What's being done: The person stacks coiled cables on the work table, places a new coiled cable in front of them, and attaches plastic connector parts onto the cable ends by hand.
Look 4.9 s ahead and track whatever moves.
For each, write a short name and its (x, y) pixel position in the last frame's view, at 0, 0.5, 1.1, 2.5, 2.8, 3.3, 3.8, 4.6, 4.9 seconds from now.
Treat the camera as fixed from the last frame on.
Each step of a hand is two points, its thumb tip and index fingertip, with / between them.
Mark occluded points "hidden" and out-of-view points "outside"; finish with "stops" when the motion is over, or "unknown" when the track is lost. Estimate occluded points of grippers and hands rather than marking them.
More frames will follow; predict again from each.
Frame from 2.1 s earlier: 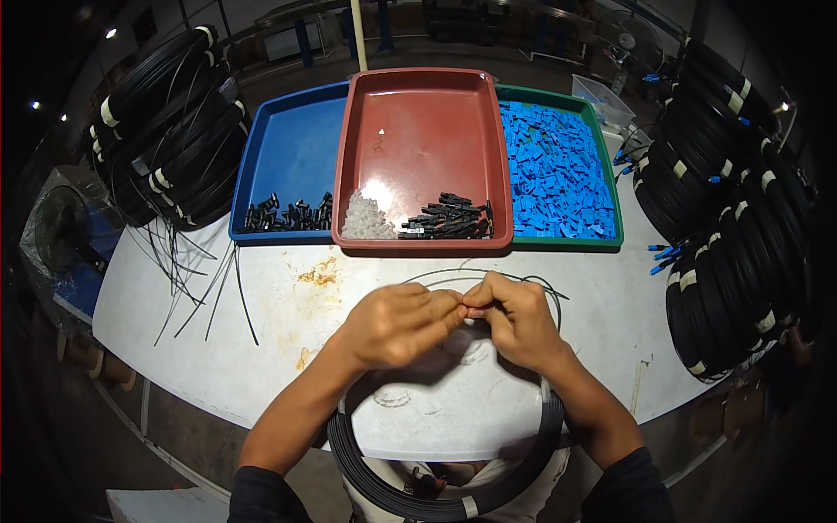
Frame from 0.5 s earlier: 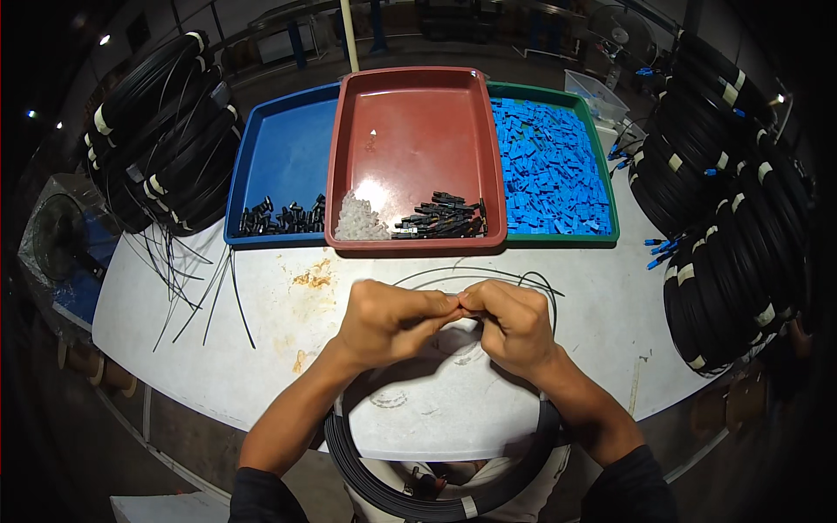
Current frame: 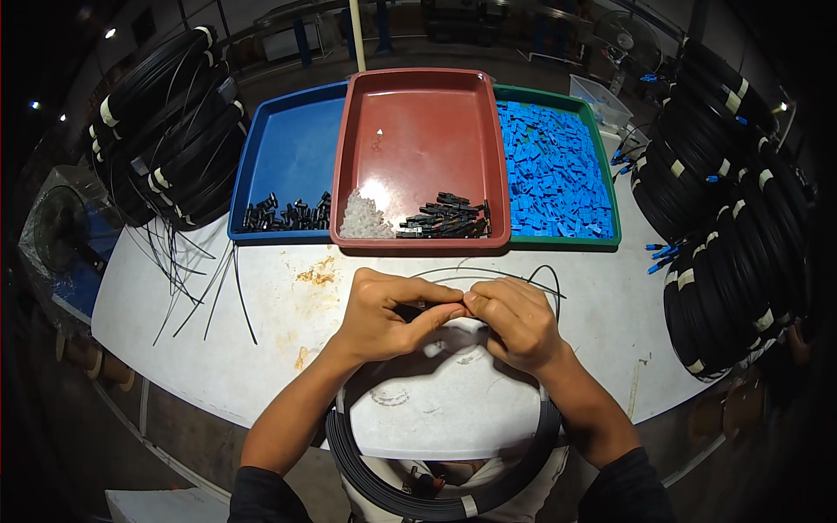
left hand: (455, 309)/(458, 292) (448, 314)/(452, 297) (447, 313)/(452, 298) (454, 305)/(438, 232) stops
right hand: (479, 309)/(474, 303) (474, 312)/(472, 306) (471, 303)/(471, 294) (473, 298)/(475, 290) (473, 297)/(475, 292) (471, 294)/(474, 287) (483, 281)/(485, 273) stops

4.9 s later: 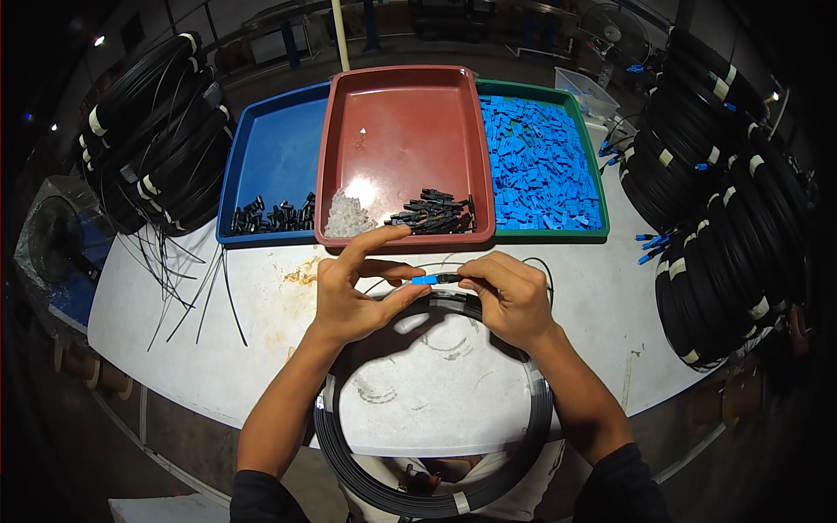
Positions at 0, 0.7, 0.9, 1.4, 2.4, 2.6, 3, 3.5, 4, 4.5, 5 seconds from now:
coiled black cable: (433, 405) (432, 406) (433, 406) (431, 403) (427, 398) (430, 401) (430, 404) (408, 377) (328, 347) (406, 361) (422, 381)
blue-tipped cable connector: (429, 280) (430, 280) (431, 280) (370, 248) (367, 275) (367, 275) (367, 275) (378, 286) (392, 300) (424, 286) hidden
left hand: (421, 288)/(402, 228) (423, 292)/(406, 232) (423, 288)/(406, 231) (367, 257)/(356, 233) (556, 402)/(544, 348) (552, 394)/(531, 366) (559, 399)/(551, 372) (449, 391)/(523, 267) (190, 229)/(273, 180) (333, 346)/(308, 262) (332, 363)/(325, 306)
right hand: (467, 279)/(467, 273) (467, 279)/(465, 272) (466, 280)/(465, 273) (494, 254)/(487, 242) (483, 240)/(473, 245) (486, 240)/(474, 240) (492, 240)/(481, 229) (502, 250)/(463, 207) (429, 266)/(446, 216) (475, 271)/(490, 226) (490, 267)/(492, 266)

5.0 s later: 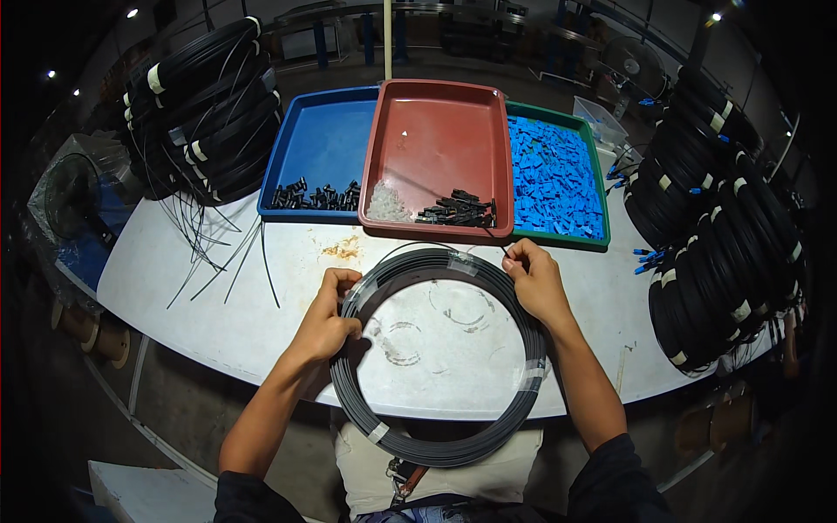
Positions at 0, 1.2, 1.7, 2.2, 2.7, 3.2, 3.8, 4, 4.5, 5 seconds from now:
coiled black cable: (438, 356) (407, 354) (395, 346) (395, 347) (396, 348) (397, 349) (396, 348) (400, 349) (442, 373) (458, 378)
short black connector cap: hidden hidden hidden hidden hidden hidden hidden (293, 180) (359, 163) (442, 222)
left hand: (358, 331)/(358, 279) (291, 302)/(286, 275) (279, 208)/(284, 203) (285, 188)/(293, 182) (294, 203)/(300, 197) (284, 195)/(292, 190) (297, 190)/(302, 181) (295, 183)/(296, 175) (359, 172)/(353, 162) (439, 229)/(437, 217)
right hand: (505, 261)/(507, 260) (364, 244)/(364, 240) (360, 254)/(360, 248) unknown

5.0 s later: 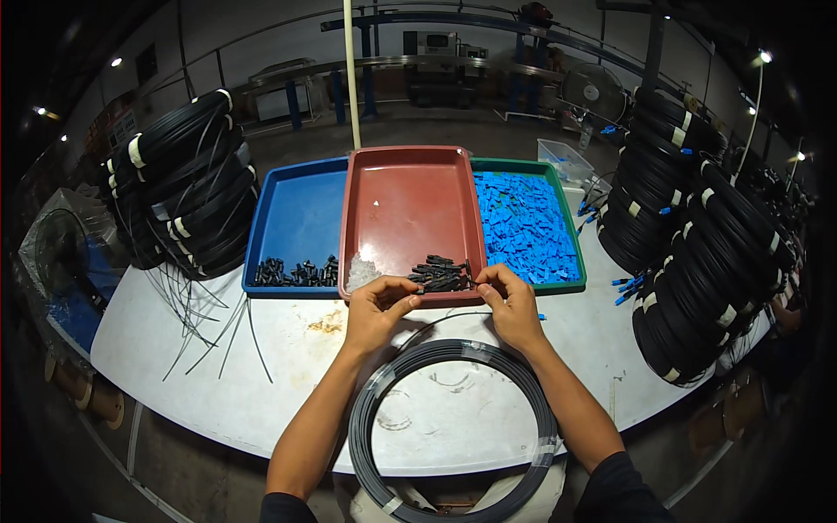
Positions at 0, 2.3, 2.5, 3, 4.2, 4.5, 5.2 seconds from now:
coiled black cable: (452, 434) (453, 431) (452, 431) (453, 431) (455, 429) (455, 428) (453, 406)
short black connector cap: (420, 290) (442, 330) (446, 333) (455, 332) (479, 350) (484, 354) hidden
left hand: (418, 298)/(416, 286) (435, 337)/(439, 325) (437, 341)/(441, 328) (437, 337)/(440, 326) (418, 309)/(419, 297) (418, 280)/(421, 273) (428, 280)/(432, 270)
right hand: (479, 287)/(479, 284) (475, 330)/(481, 330) (470, 334)/(477, 334) (466, 336)/(472, 331) (455, 349)/(453, 342) (459, 350)/(457, 344) (465, 355)/(464, 351)

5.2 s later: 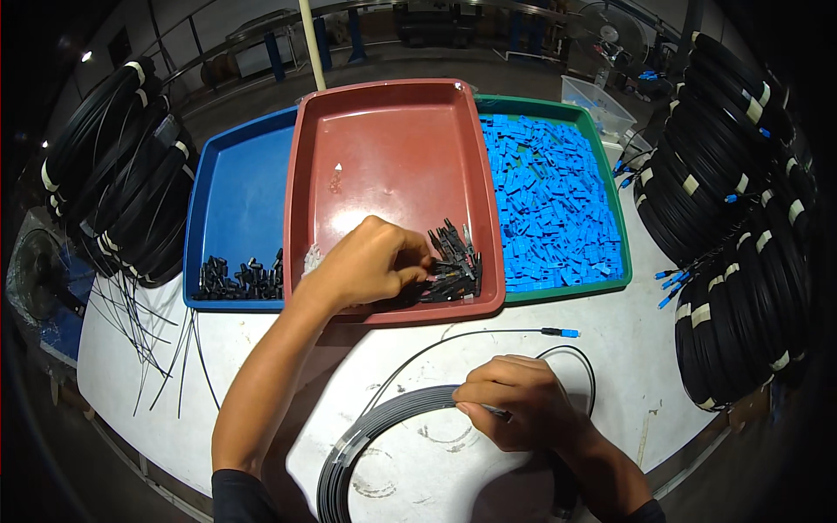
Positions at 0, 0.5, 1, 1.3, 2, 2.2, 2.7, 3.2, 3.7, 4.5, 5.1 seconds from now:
coiled black cable: (447, 481) (442, 484) (446, 484) (444, 485) (448, 483) (444, 482) (448, 493) (445, 497) stops
long black connector body: hidden hidden hidden hidden hidden (429, 246) (420, 246) (386, 326) (405, 335) (433, 370) (432, 372)
left hand: (415, 278)/(420, 262) (427, 259)/(427, 237) (428, 269)/(429, 253) (435, 291)/(446, 279) (421, 254)/(429, 238) (422, 251)/(426, 238) (399, 248)/(400, 235) (366, 323)/(370, 304) (418, 351)/(410, 310) (434, 380)/(448, 347) (432, 383)/(436, 357)
right hand: (466, 405)/(465, 402) (466, 405)/(465, 400) (465, 406)/(463, 400) (466, 405)/(465, 400) (467, 405)/(465, 402) (465, 405)/(463, 402) (465, 401)/(462, 396) (465, 377)/(461, 371) (473, 375)/(463, 369) (470, 382)/(464, 376) (470, 384)/(465, 378)

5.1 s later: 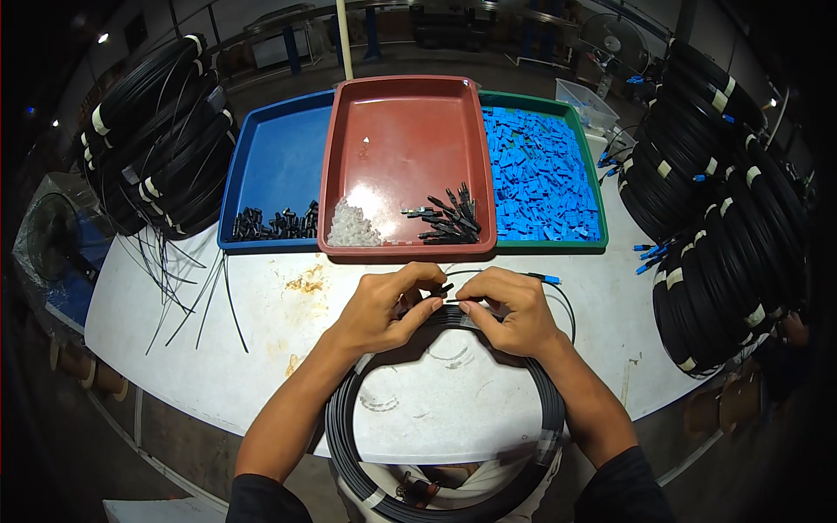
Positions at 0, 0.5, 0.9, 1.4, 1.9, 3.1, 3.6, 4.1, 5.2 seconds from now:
long black connector body: (437, 292) (431, 288) (436, 296) (436, 297) (438, 299) (437, 306) (428, 291) (443, 304) (444, 309)
left hand: (437, 303)/(441, 278) (431, 298)/(428, 281) (432, 305)/(432, 288) (432, 307)/(432, 291) (435, 308)/(434, 292) (440, 312)/(441, 301) (427, 298)/(431, 285) (443, 312)/(449, 299) (443, 311)/(450, 299)

